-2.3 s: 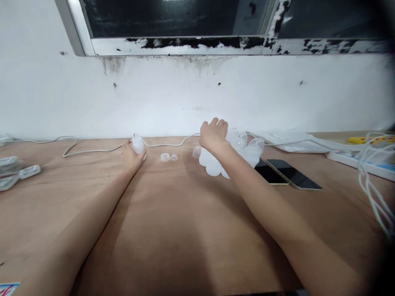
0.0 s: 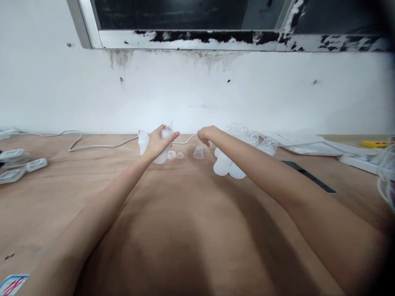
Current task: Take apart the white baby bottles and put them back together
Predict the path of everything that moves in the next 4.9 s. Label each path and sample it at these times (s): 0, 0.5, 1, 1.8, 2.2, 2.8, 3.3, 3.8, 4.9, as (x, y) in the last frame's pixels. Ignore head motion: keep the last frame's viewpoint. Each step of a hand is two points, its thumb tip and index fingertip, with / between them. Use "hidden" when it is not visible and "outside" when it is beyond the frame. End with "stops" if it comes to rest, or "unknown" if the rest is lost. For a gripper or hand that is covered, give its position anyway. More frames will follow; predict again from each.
white baby bottle body: (163, 149) (163, 149) (164, 152) (174, 159) (172, 161) (168, 165) (156, 147) stops
bottle collar with nipple: (167, 132) (168, 131) (171, 136) (189, 157) (184, 158) (190, 151) (183, 176) (183, 175) (185, 169)
left hand: (179, 133)/(172, 135) (179, 133)/(173, 135) (182, 141)/(175, 136) (190, 167)/(190, 155) unknown

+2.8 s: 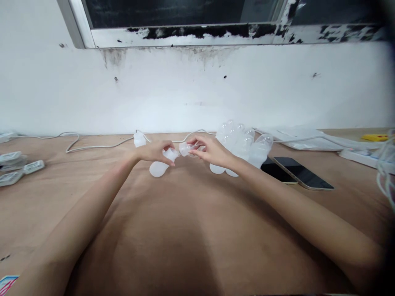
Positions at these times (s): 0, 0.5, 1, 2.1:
white baby bottle body: (162, 164) (151, 146) stops
bottle collar with nipple: (185, 149) (179, 174) (179, 174) (181, 168)
left hand: (174, 163)/(174, 151) (157, 143)/(152, 134) (154, 144)/(148, 134) (183, 174)/(185, 164)
right hand: (190, 152)/(187, 148) (180, 174)/(179, 171) (180, 175)/(179, 170) (183, 167)/(181, 163)

